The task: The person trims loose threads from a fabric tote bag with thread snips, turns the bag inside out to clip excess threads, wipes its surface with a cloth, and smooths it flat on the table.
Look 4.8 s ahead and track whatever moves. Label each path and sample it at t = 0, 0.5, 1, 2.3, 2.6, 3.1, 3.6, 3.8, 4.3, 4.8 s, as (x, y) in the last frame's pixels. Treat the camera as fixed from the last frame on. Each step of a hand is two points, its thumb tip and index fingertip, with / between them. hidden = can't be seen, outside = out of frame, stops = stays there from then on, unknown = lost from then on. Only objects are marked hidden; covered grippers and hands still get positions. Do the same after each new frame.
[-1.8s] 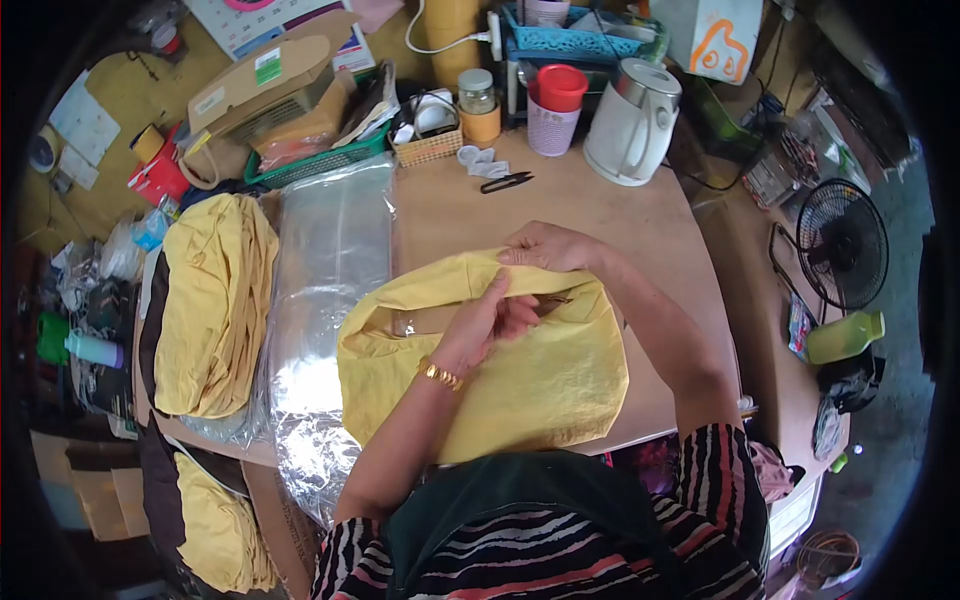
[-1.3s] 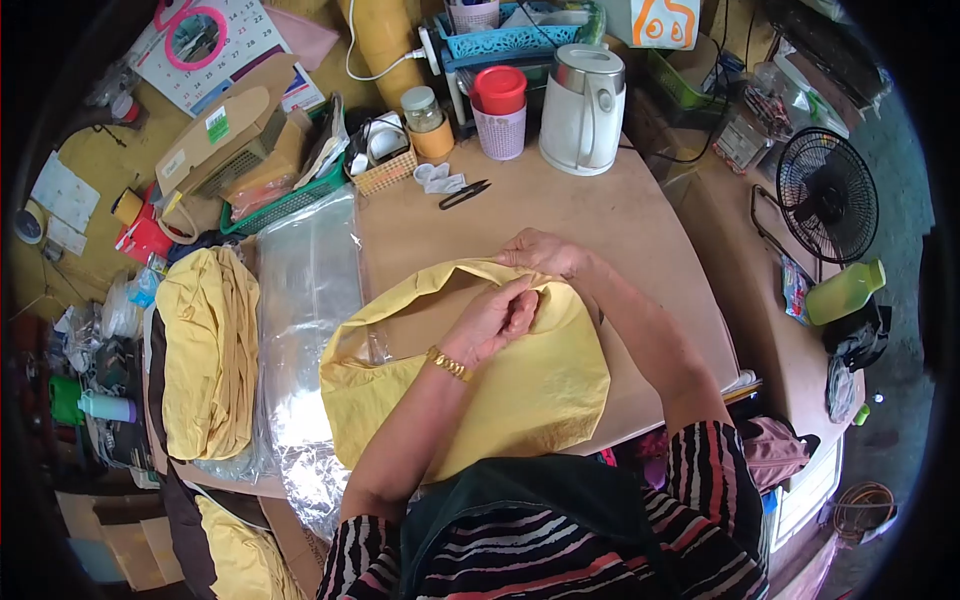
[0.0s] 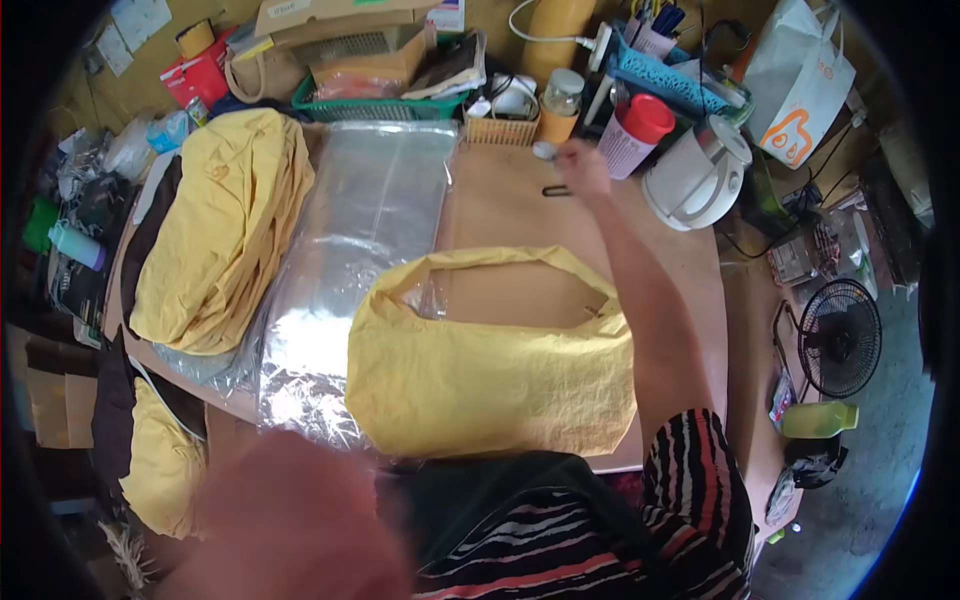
small white wiping cloth: (561, 153) (537, 339) (505, 333) (510, 339) (510, 338) (493, 332) (511, 336) (491, 333) (506, 319) (528, 340)
left hand: outside (515, 397)/(513, 352) (513, 395)/(497, 344) (513, 393)/(497, 344) (512, 395)/(496, 345) (513, 394)/(498, 344) (511, 393)/(495, 345) (512, 393)/(497, 345) (511, 394)/(498, 346) (488, 342)/(491, 314)
right hand: (558, 160)/(561, 147) (550, 340)/(543, 331) (523, 341)/(512, 329) (525, 340)/(514, 330) (517, 339)/(510, 332) (505, 337)/(498, 330) (513, 339)/(511, 336) (499, 340)/(493, 333) (509, 320)/(500, 317) (532, 345)/(531, 342)

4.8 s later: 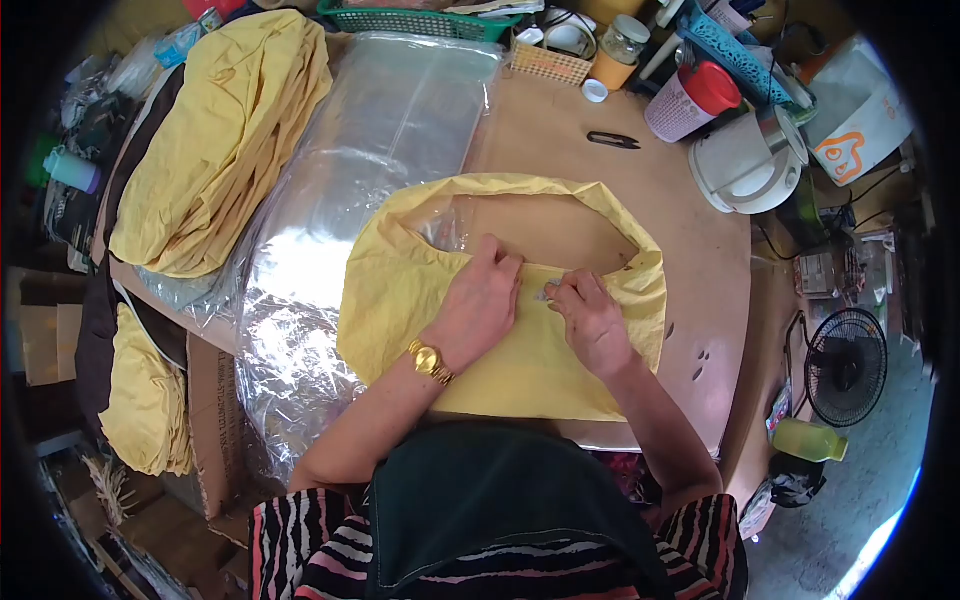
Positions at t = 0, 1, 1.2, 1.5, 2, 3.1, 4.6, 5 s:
yellow fabric tote bag: (502, 310) (514, 316) (522, 311) (534, 309) (571, 312) (583, 283) stops
small white wiping cloth: (547, 292) (620, 129) (626, 108) stops
clear plastic packaging bag: hidden hidden hidden hidden hidden (304, 265) (365, 400) (359, 405)
left hand: (511, 290)/(519, 258) (513, 340)/(538, 298) (510, 297)/(523, 245) (466, 250)/(473, 220) (529, 417)/(571, 355) (290, 406)/(284, 399) (148, 287)/(164, 241) (139, 303)/(152, 263)
right hand: (558, 301)/(558, 297) (618, 156)/(625, 129) (527, 311)/(563, 241) (577, 326)/(619, 277) (621, 326)/(648, 288) (330, 376)/(321, 361) (687, 341)/(627, 269) (612, 311)/(601, 292)

